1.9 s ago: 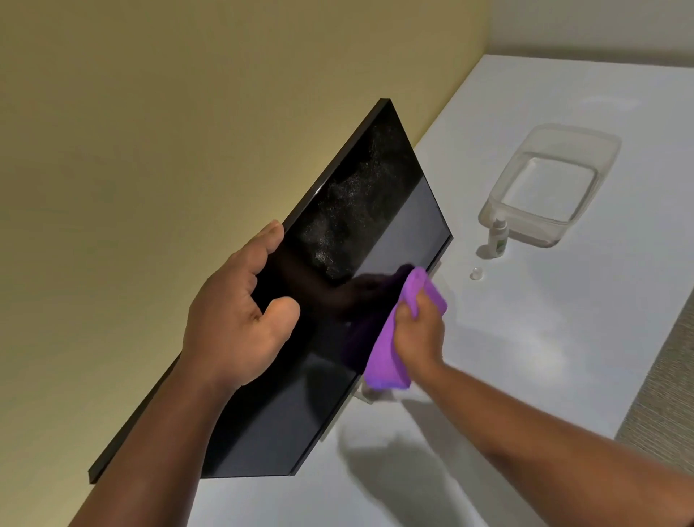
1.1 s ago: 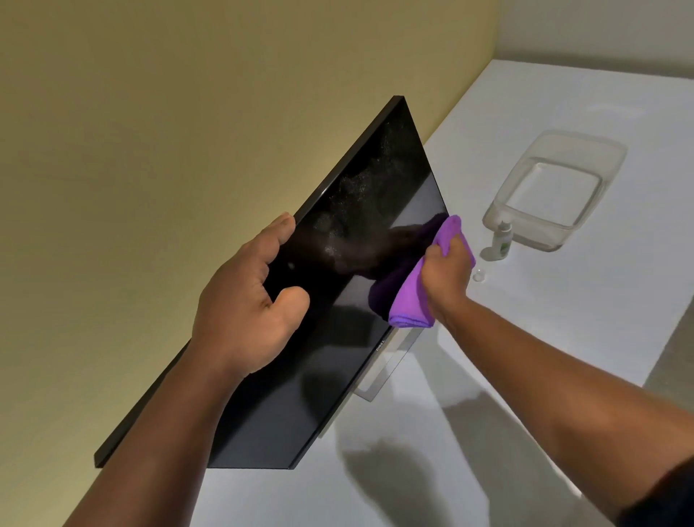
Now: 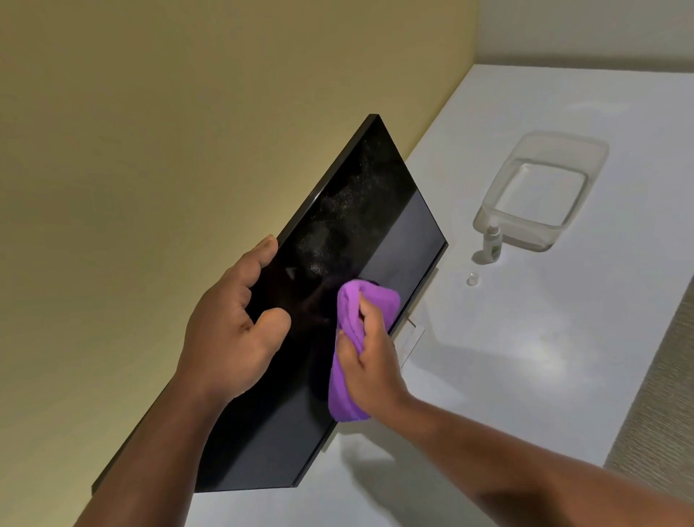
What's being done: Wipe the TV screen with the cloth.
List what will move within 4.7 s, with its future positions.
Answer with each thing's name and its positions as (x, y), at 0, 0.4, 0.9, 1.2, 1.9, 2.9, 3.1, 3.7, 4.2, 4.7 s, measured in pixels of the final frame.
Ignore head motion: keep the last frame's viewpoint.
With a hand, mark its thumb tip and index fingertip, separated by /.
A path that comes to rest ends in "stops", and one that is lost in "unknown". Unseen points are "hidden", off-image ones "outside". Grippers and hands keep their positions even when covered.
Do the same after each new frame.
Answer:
purple microfiber cloth: (351, 337) (342, 332) (345, 313) (318, 291) (297, 299) (379, 300) (368, 315) (371, 283) (332, 268) (356, 279)
right hand: (349, 333)/(353, 302) (335, 334)/(343, 296) (341, 340)/(340, 291) (299, 336)/(305, 272) (280, 291)/(305, 243) (375, 282)/(387, 247) (364, 304)/(371, 264) (360, 282)/(372, 237) (332, 308)/(326, 262) (348, 307)/(344, 259)

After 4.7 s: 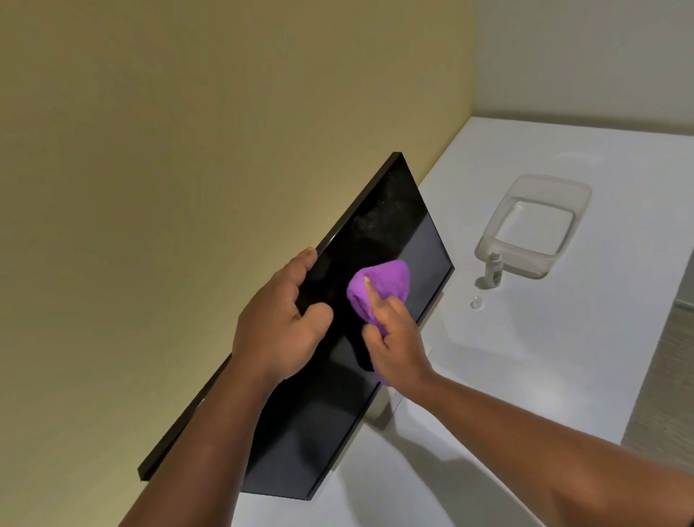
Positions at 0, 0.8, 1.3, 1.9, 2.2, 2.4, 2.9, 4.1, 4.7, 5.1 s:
purple microfiber cloth: (378, 291) (355, 304) (390, 289) (406, 295) (400, 282) (418, 276) (419, 255) (370, 248) (367, 254) (383, 217)
left hand: (319, 309)/(314, 246) (320, 297)/(322, 237) (345, 242)/(348, 204) (358, 252)/(355, 195) (362, 253)/(354, 187) (365, 247)/(357, 186) (357, 250)/(356, 193) (338, 246)/(350, 194) (336, 242)/(332, 171) (347, 222)/(320, 156)
right hand: (371, 317)/(369, 273) (337, 322)/(350, 264) (378, 297)/(390, 247) (403, 287)/(413, 250) (390, 283)/(401, 237) (410, 267)/(424, 226) (411, 239)/(425, 207) (340, 286)/(364, 226) (352, 271)/(357, 217) (371, 223)/(356, 186)

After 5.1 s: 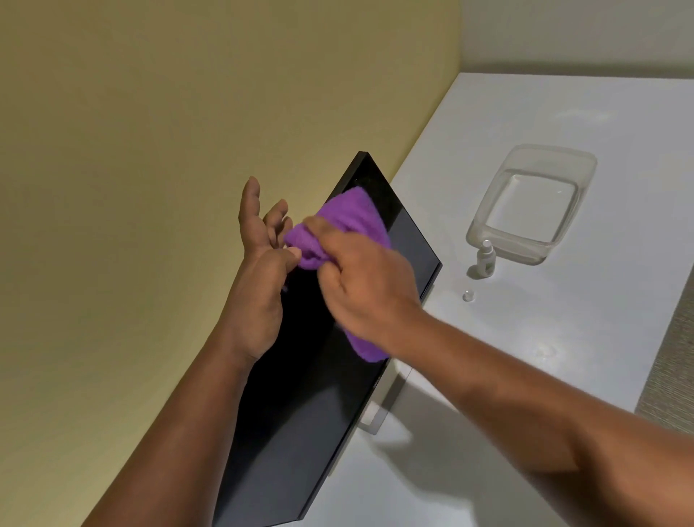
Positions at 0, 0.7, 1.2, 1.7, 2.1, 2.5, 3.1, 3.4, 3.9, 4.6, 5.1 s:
purple microfiber cloth: (345, 239) (337, 245) (332, 266) (333, 277) (340, 289) (343, 278) (354, 292) (348, 273) (365, 282) (366, 276) (375, 278)
left hand: (293, 263)/(257, 176) (295, 243)/(256, 174) (301, 246)/(272, 183) (310, 247)/(279, 192) (321, 258)/(310, 209) (323, 257)/(313, 211) (322, 253)/(303, 204) (321, 253)/(305, 209) (325, 255)/(314, 208) (329, 257)/(322, 212) (331, 257)/(320, 213)
right hand: (330, 249)/(310, 204) (311, 263)/(291, 224) (315, 295)/(295, 261) (323, 314)/(315, 304) (317, 317)/(310, 279) (320, 305)/(319, 253) (340, 291)/(355, 229) (326, 293)/(340, 239) (353, 301)/(352, 256) (354, 275)/(359, 232) (365, 273)/(366, 237)

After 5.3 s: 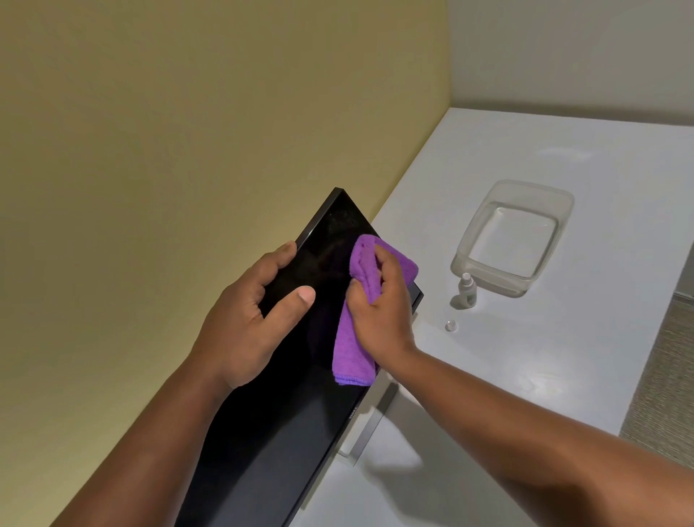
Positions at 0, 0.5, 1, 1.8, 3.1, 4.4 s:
purple microfiber cloth: (363, 299) (374, 313) (376, 308) (341, 267) (366, 272) (394, 305)
left hand: (301, 293)/(295, 244) (340, 270)/(320, 213) (327, 259)/(319, 215) (316, 251)/(324, 219) stops
right hand: (353, 283)/(366, 250) (367, 290)/(389, 256) (374, 286)/(392, 253) (324, 264)/(334, 210) (361, 252)/(366, 215) (384, 292)/(397, 261)

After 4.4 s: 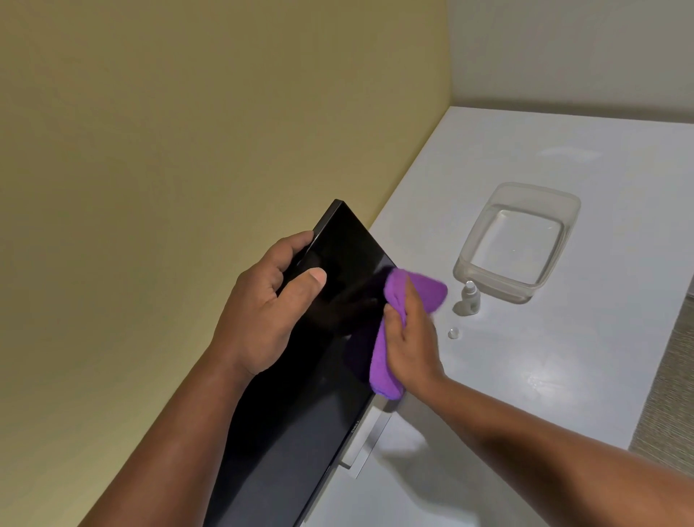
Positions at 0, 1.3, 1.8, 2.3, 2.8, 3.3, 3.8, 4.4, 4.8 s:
purple microfiber cloth: (396, 317) (402, 349) (400, 354) (325, 287) (325, 261) (333, 232) (372, 259) (340, 266) (238, 388)
left hand: (316, 274)/(319, 236) (315, 271)/(321, 238) (313, 271)/(320, 236) (309, 270)/(318, 235) (309, 269)/(293, 216) (307, 260)/(242, 190) (303, 256)/(248, 191) (199, 348)/(226, 299) (138, 449)/(187, 382)
right hand: (385, 304)/(398, 271) (405, 330)/(421, 311) (418, 322)/(432, 306) (309, 312)/(304, 277) (312, 260)/(319, 208) (300, 261)/(289, 234) (359, 229)/(355, 229) (301, 255)/(284, 227) (209, 406)/(184, 355)

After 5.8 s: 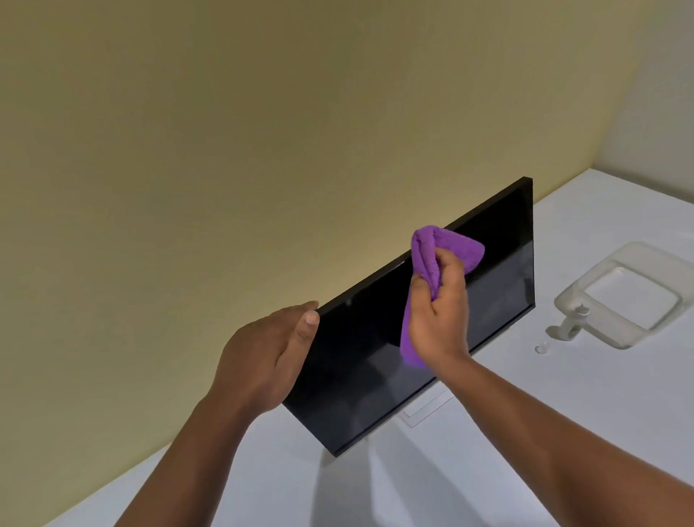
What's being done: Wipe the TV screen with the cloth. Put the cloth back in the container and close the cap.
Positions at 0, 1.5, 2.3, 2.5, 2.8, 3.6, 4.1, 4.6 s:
purple microfiber cloth: (429, 277) (286, 362) (381, 427) (418, 403) (476, 371) (517, 234) (510, 298) (517, 360)
left hand: (302, 315)/(316, 301) (237, 343)/(259, 320) (309, 339)/(295, 315) (351, 323)/(326, 296) (417, 290)/(382, 264) (466, 264)/(441, 230) (480, 266)/(457, 206) (502, 286)/(458, 288)
right hand: (420, 274)/(427, 252) (277, 390)/(268, 348) (382, 452)/(364, 438) (420, 417)/(414, 409) (490, 347)/(491, 340) (516, 205)/(529, 186) (490, 250)/(468, 224) (515, 323)/(472, 280)

